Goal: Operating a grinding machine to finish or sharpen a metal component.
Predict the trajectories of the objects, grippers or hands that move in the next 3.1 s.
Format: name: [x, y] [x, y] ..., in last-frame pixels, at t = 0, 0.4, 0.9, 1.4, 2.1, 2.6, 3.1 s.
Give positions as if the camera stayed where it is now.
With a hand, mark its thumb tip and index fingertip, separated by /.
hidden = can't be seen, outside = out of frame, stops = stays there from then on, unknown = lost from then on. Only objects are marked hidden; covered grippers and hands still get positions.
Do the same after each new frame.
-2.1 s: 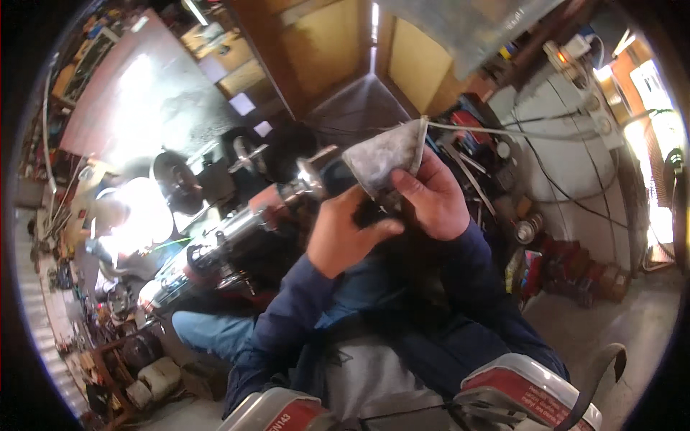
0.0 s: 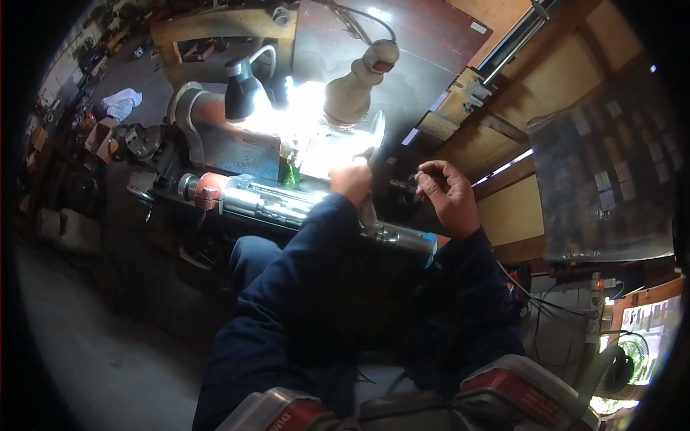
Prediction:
dirty grey rag: [368, 207] [368, 208] [367, 202] [366, 200] [365, 203] [473, 188] [446, 153]
left hand: [355, 163]/[355, 165] [358, 183]/[359, 175] [367, 186]/[371, 161] [352, 156]/[368, 154] [355, 160]/[369, 163] [389, 181]/[382, 158] [380, 173]/[369, 155]
right hand: [425, 176]/[423, 171] [394, 144]/[391, 147] [388, 137]/[366, 146] [375, 166]/[373, 148] [373, 167]/[379, 137] [471, 171]/[471, 148] [454, 131]/[448, 122]

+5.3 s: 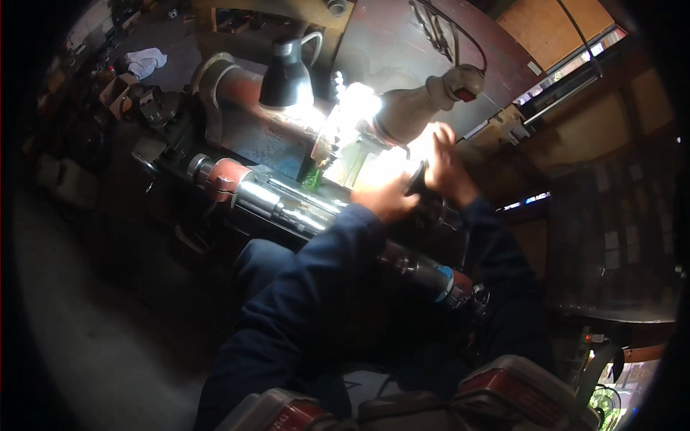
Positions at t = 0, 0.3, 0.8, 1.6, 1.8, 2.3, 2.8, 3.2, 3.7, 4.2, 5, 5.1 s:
dirty grey rag: [424, 144] [427, 140] [422, 144] [579, 287] [485, 331] [476, 334] [472, 293] [466, 337] [447, 310] [468, 319] [485, 264] [488, 235]
left hand: [401, 200]/[397, 175] [405, 200]/[397, 172] [404, 202]/[399, 176] [443, 211]/[433, 200] [476, 330]/[487, 297] [474, 322]/[474, 317] [453, 245]/[453, 250] [468, 312]/[468, 304] [463, 274]/[460, 275] [473, 324]/[490, 285] [422, 200]/[403, 180] [419, 197]/[398, 180]
right hand: [424, 139]/[418, 122] [425, 145]/[423, 120] [428, 149]/[430, 119] [595, 264]/[596, 259] [512, 319]/[514, 314] [477, 342]/[487, 324] [499, 329]/[503, 322] [482, 320]/[481, 312] [458, 332]/[468, 313] [496, 309]/[491, 292] [512, 253]/[507, 236] [513, 210]/[503, 197]

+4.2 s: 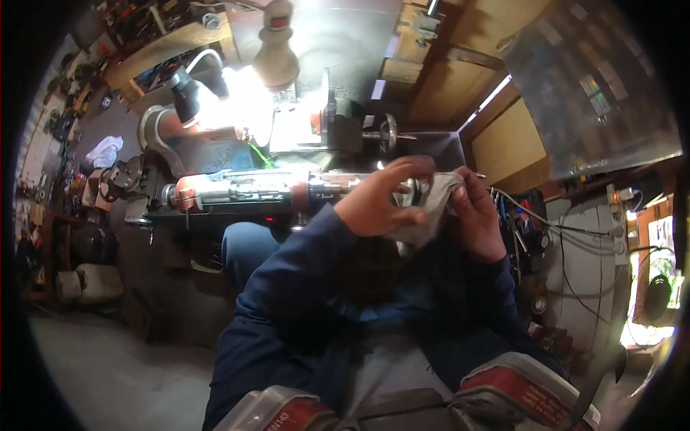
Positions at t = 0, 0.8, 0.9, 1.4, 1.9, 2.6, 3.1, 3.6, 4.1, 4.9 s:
dirty grey rag: [429, 207] [418, 145] [416, 120] [327, 102] [329, 72] [325, 77] stops
left hand: [430, 207]/[432, 161] [336, 123]/[313, 116] [336, 122]/[315, 119] [334, 133]/[327, 119] [331, 138]/[321, 118] [339, 122]/[327, 122] [338, 131]/[324, 125] [335, 136]/[323, 126] [337, 128]/[329, 121] [333, 128]/[321, 128]
right hand: [459, 186]/[448, 171] [436, 120]/[426, 109] [423, 84]/[413, 79] [333, 117]/[318, 114] [338, 85]/[329, 68] [337, 89]/[327, 75] [335, 88]/[325, 74] [332, 86]/[323, 69] [327, 81]/[321, 75] [333, 90]/[327, 74]

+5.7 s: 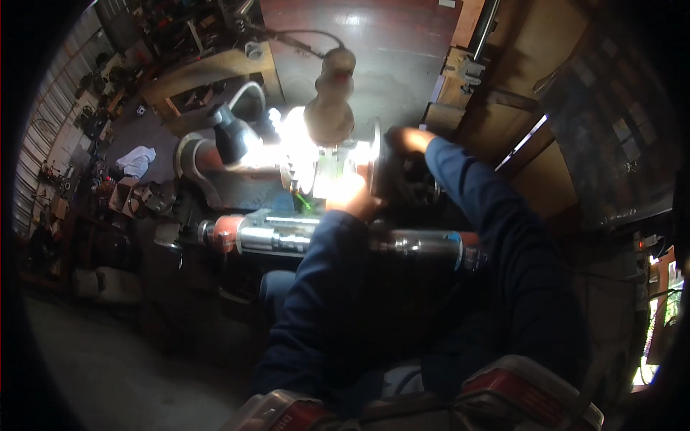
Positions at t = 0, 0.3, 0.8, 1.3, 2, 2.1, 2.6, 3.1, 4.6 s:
dirty grey rag: [440, 153] [476, 172] [437, 297] [454, 339] [551, 299] [566, 297] hidden hidden hidden
steel shaft assembly with orange housings: [340, 239] [340, 239] [340, 239] [340, 239] [340, 239] [340, 239] [343, 240] [347, 222] [344, 224]
chrome spoked handwheel: hidden [503, 247] [503, 247] [503, 247] [503, 247] [503, 247] [499, 242] [499, 226] [513, 221]
left hand: [382, 194]/[367, 164] [347, 175]/[346, 167] [336, 199]/[346, 191] [370, 250]/[383, 226] [358, 255]/[364, 241] [329, 254]/[330, 242] [229, 216]/[225, 204] [231, 193]/[230, 182] [235, 179]/[230, 178]
right hand: [395, 143]/[395, 141] [477, 150]/[473, 139] [378, 266]/[375, 244] [457, 309]/[461, 281] [590, 295]/[584, 295] [590, 296]/[589, 298] [499, 251]/[516, 231] [503, 203]/[509, 195] [457, 196]/[447, 194]

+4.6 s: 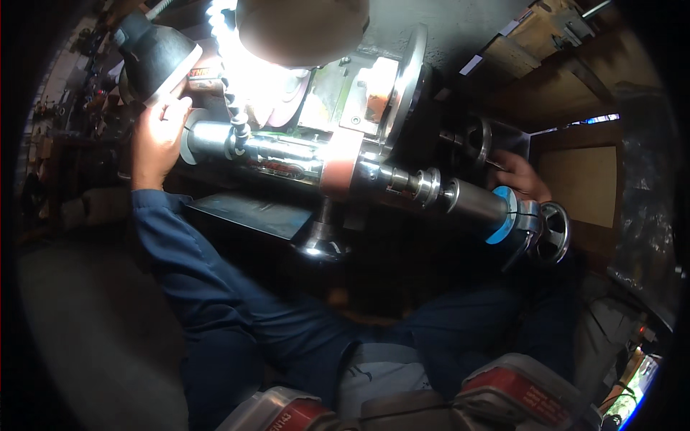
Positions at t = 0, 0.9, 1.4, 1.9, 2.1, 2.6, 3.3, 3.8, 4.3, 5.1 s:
left hand: [184, 103]/[182, 101] [184, 101]/[185, 100] [184, 100]/[183, 104] [185, 98]/[181, 102] [183, 101]/[180, 104] [262, 270]/[252, 262] [312, 257]/[295, 230] [314, 265]/[311, 246] [346, 280]/[349, 281] [308, 243]/[310, 229]
right hand: [503, 171]/[489, 158] [475, 169]/[471, 167] [508, 132]/[495, 136] [503, 127]/[490, 129] [524, 134]/[514, 128] [563, 253]/[559, 221] [542, 257]/[562, 247] stops

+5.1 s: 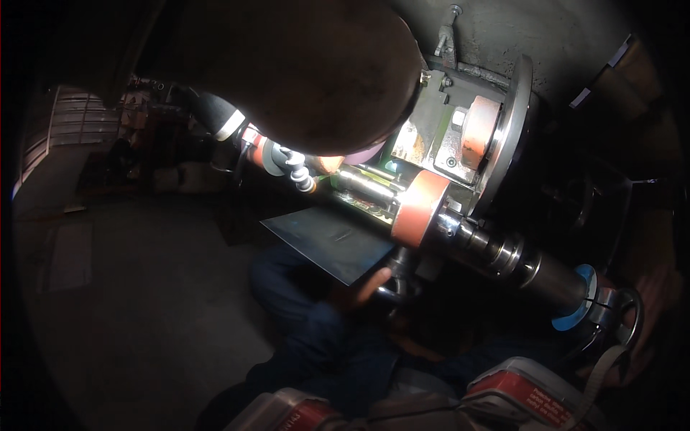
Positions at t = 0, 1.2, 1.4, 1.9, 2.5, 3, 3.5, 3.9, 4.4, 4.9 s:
steel shaft assembly with orange housings: [420, 208] [418, 209] [419, 208] [418, 217] [401, 237] [409, 226] [436, 201] [436, 200] [429, 209] [426, 217]
chrome spoked handwheel: [625, 325] [622, 328] [624, 322] [627, 305] [629, 312] [634, 305] [633, 296] stops
left hand: [383, 270]/[389, 256] [397, 283]/[391, 259] [392, 281]/[386, 257] [394, 299]/[413, 254] [398, 295]/[415, 252] [397, 294]/[415, 250] [397, 291]/[411, 242] [395, 286]/[407, 250] stops
right hand: [603, 343]/[625, 340] [605, 341]/[628, 336] [609, 340]/[632, 334] [620, 340]/[643, 318] [618, 340]/[645, 325] [635, 327]/[651, 305] [648, 293]/[653, 274] [650, 293]/[657, 269] [645, 302]/[655, 280] [640, 312]/[653, 290]

